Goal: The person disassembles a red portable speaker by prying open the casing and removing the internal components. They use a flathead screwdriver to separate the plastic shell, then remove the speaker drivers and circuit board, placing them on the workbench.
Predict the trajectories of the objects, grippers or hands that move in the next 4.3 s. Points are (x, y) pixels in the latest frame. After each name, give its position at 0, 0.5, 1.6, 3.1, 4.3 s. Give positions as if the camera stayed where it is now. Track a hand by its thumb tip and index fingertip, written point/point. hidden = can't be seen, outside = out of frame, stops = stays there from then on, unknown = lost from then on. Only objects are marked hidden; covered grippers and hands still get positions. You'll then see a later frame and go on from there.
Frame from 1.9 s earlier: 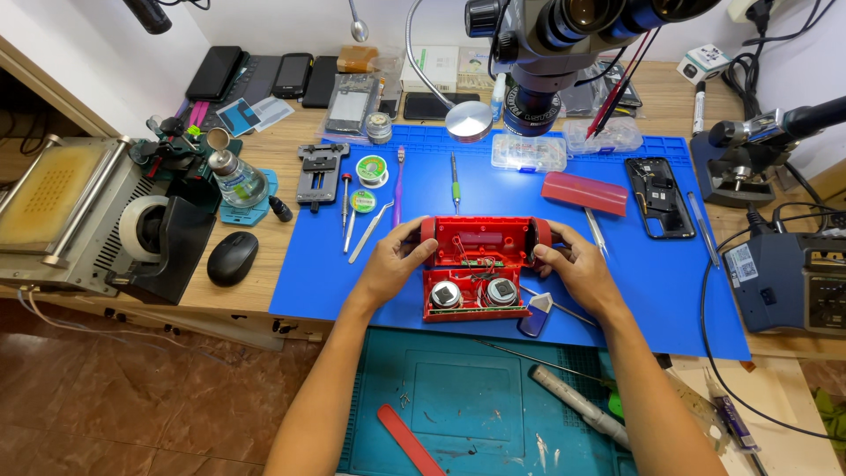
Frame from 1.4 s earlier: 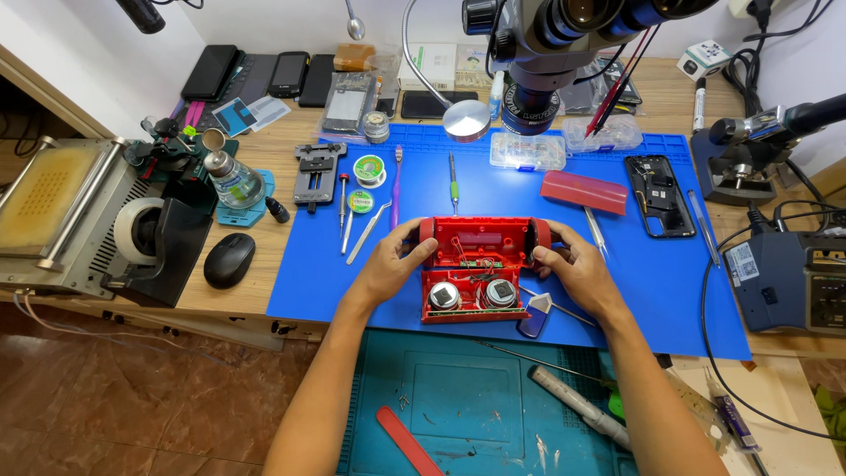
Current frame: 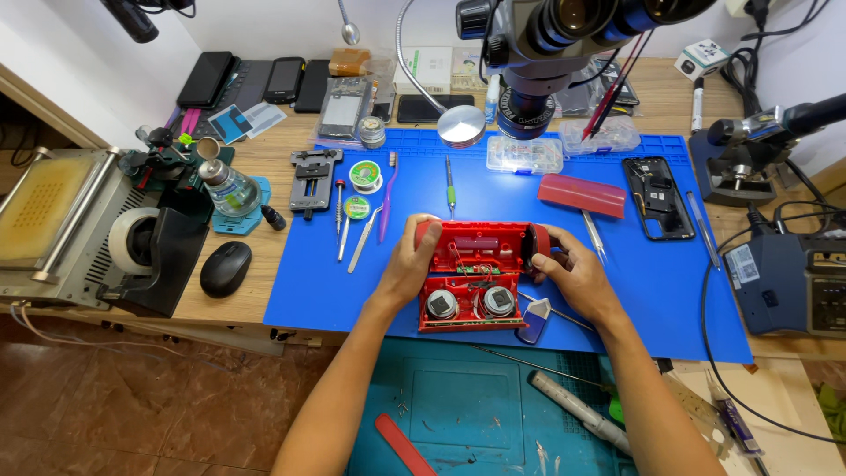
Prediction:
left hand: (449, 227)/(452, 223) (439, 215)/(449, 235) (411, 232)/(403, 211) (440, 296)/(444, 286) (458, 281)/(462, 273)
right hand: (534, 258)/(534, 227) (533, 259)/(535, 227) (491, 334)/(501, 267) (486, 269)/(485, 268) (480, 267)/(483, 264)

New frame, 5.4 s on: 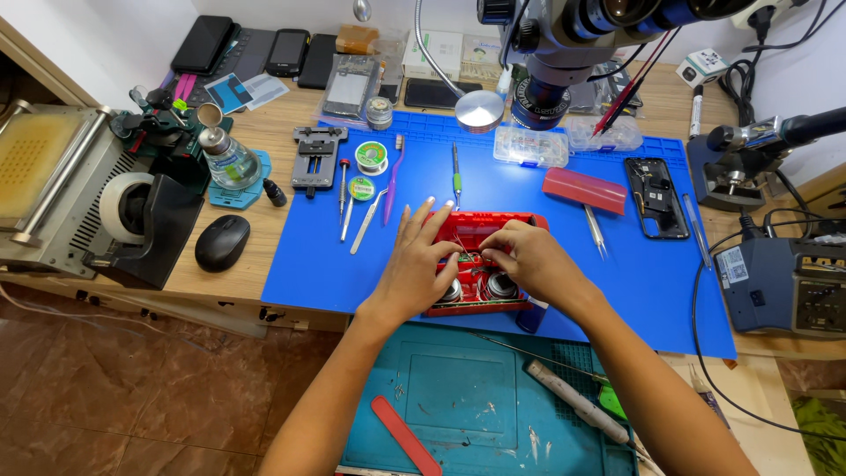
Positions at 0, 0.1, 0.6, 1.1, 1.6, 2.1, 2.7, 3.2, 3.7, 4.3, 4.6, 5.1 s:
left hand: (456, 256)/(461, 250) (456, 256)/(462, 249) (476, 248)/(474, 240) (471, 257)/(473, 251) (479, 251)/(479, 249) (477, 254)/(482, 249) (479, 255)/(484, 251) (485, 256)/(492, 240) (470, 272)/(481, 260) (471, 273)/(480, 250) (472, 272)/(474, 266) (476, 275)/(474, 271)
right hand: (486, 253)/(483, 249) (487, 245)/(483, 244) (504, 250)/(497, 246) (488, 258)/(489, 257) (505, 249)/(497, 252) (494, 307)/(502, 261) (493, 318)/(505, 258) (488, 263)/(485, 234) (492, 257)/(485, 248) (498, 258)/(498, 257) (500, 254)/(494, 260) (492, 258)/(494, 264)

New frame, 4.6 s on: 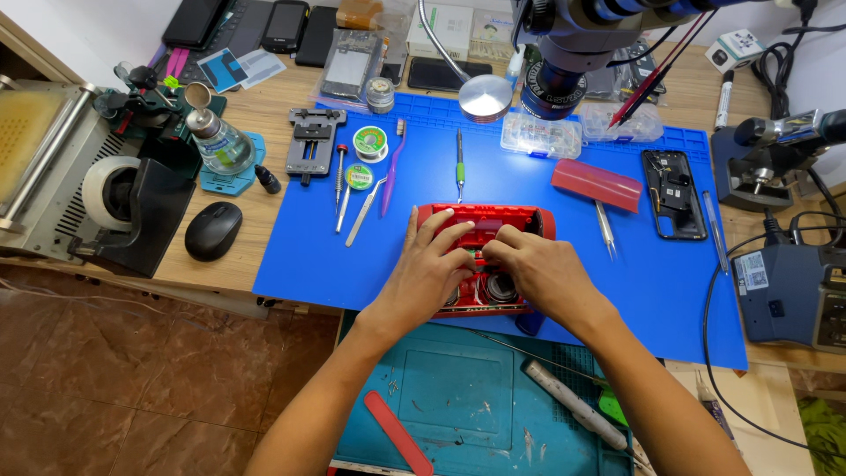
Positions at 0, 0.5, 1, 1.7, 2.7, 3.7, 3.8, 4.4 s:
left hand: (471, 270)/(473, 264) (475, 274)/(473, 269) (472, 278)/(469, 273) (470, 279)/(471, 275) (473, 275)/(470, 274) (433, 227)/(436, 218) (428, 220)/(430, 212) (466, 240)/(479, 229)
right hand: (501, 253)/(494, 259) (492, 256)/(494, 263) (488, 259)/(496, 258) (494, 270)/(494, 267) (493, 266)/(497, 266) (527, 266)/(514, 262) (545, 264)/(533, 258) (507, 248)/(502, 242)

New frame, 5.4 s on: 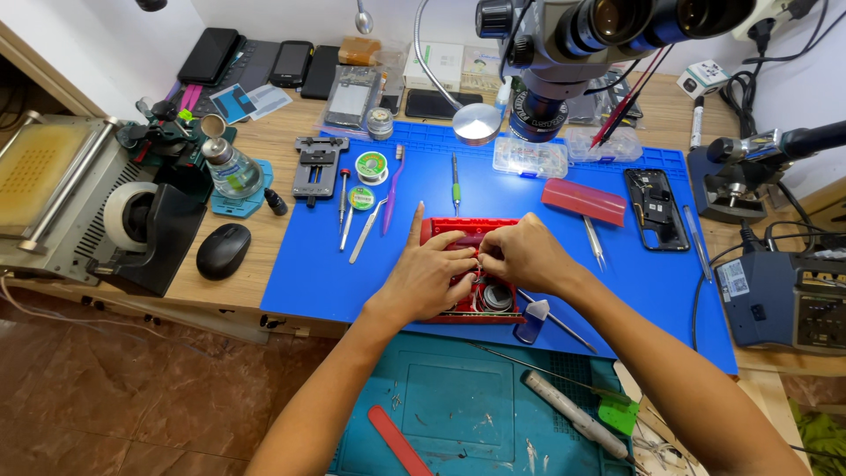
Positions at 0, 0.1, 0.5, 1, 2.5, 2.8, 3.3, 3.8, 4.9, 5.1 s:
red panel with two speaker drivers: (468, 296) (468, 296) (468, 296) (468, 296) (467, 308) (468, 309) (481, 338) (468, 414) stops
small green circuit board: (480, 264) (480, 264) (480, 264) (480, 264) (480, 264) (480, 264) (480, 264) (476, 247) stops
left hand: (475, 275)/(482, 262) (476, 275)/(481, 261) (475, 275)/(481, 262) (475, 275)/(482, 260) (471, 263)/(477, 253) (461, 252)/(475, 239) (380, 254)/(382, 226) (441, 250)/(438, 212) (459, 254)/(459, 239) (458, 249)/(456, 245)
right hand: (478, 257)/(490, 261) (475, 259)/(487, 261) (476, 257)/(488, 258) (490, 262)/(498, 259) (483, 312)/(491, 269) (483, 340)/(492, 256) (504, 375)/(518, 289) (480, 457)/(490, 372) (485, 376)/(485, 372) (507, 279)/(501, 272)

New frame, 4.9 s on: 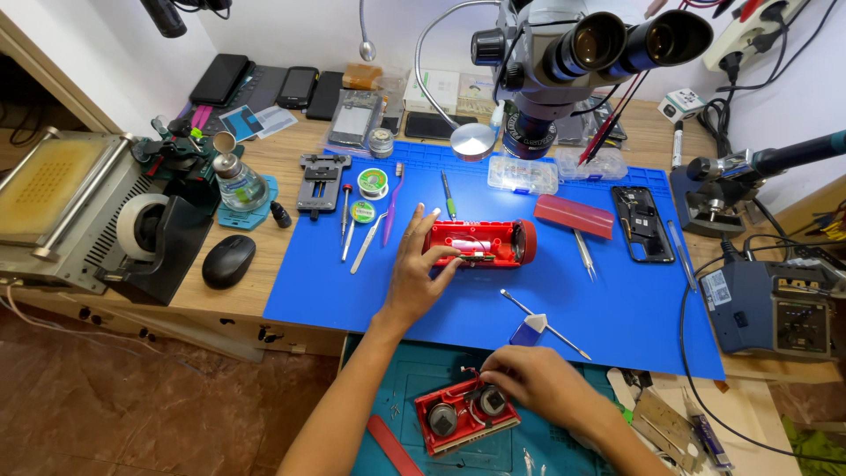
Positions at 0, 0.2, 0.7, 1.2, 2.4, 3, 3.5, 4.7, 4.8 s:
small green circuit board: (473, 258) (474, 260) (477, 258) (477, 256) (500, 258) (483, 264) (480, 269) (489, 274) (490, 275)
left hand: (458, 263)/(459, 248) (458, 258)/(456, 255) (463, 257)/(458, 255) (461, 252)/(456, 249) (468, 267)/(464, 234) (479, 276)/(465, 248) (477, 277)/(460, 257) (477, 279)/(478, 267) (479, 280)/(482, 264)
right hand: (484, 381)/(484, 377) (505, 286)/(499, 278) (498, 258)/(494, 254) (499, 258)/(497, 254) (524, 259)/(515, 263) (505, 267)/(502, 267) stops

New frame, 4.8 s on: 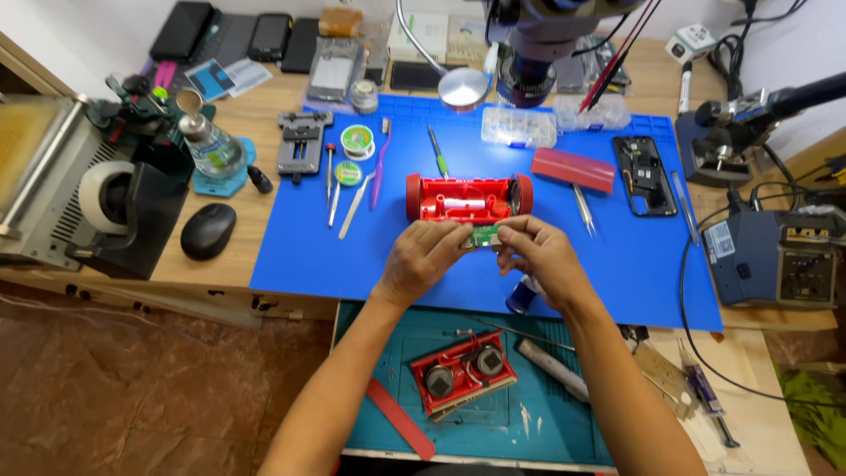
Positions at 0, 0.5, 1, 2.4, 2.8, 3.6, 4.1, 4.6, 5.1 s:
red cylindrical speaker housing: (469, 198) (468, 199) (445, 207) (284, 247) (262, 235) (243, 228) stops
red panel with two speaker drivers: (461, 374) (461, 374) (461, 374) (498, 367) (440, 322) (348, 272) (341, 270) (351, 254) (370, 250)
small green circuit board: (482, 237) (542, 239) stops
small black bottle: (259, 180) (259, 180) (259, 180) (259, 180) (259, 180) (259, 180) (259, 180) (233, 156) hidden
left hand: (471, 242)/(474, 225) (445, 219)/(405, 169) (409, 234)/(385, 182) (278, 312)/(225, 306) (288, 267)/(220, 277) (259, 274)/(195, 261) (196, 199)/(184, 175) (229, 169)/(226, 157) (263, 115)/(268, 116)
right hand: (501, 230)/(496, 226) (566, 232)/(562, 228) (551, 275)/(559, 253) (498, 411)/(497, 329) (439, 357)/(441, 287) (322, 287)/(360, 238) (318, 290)/(356, 238) (332, 279)/(364, 225) (352, 279)/(381, 224)

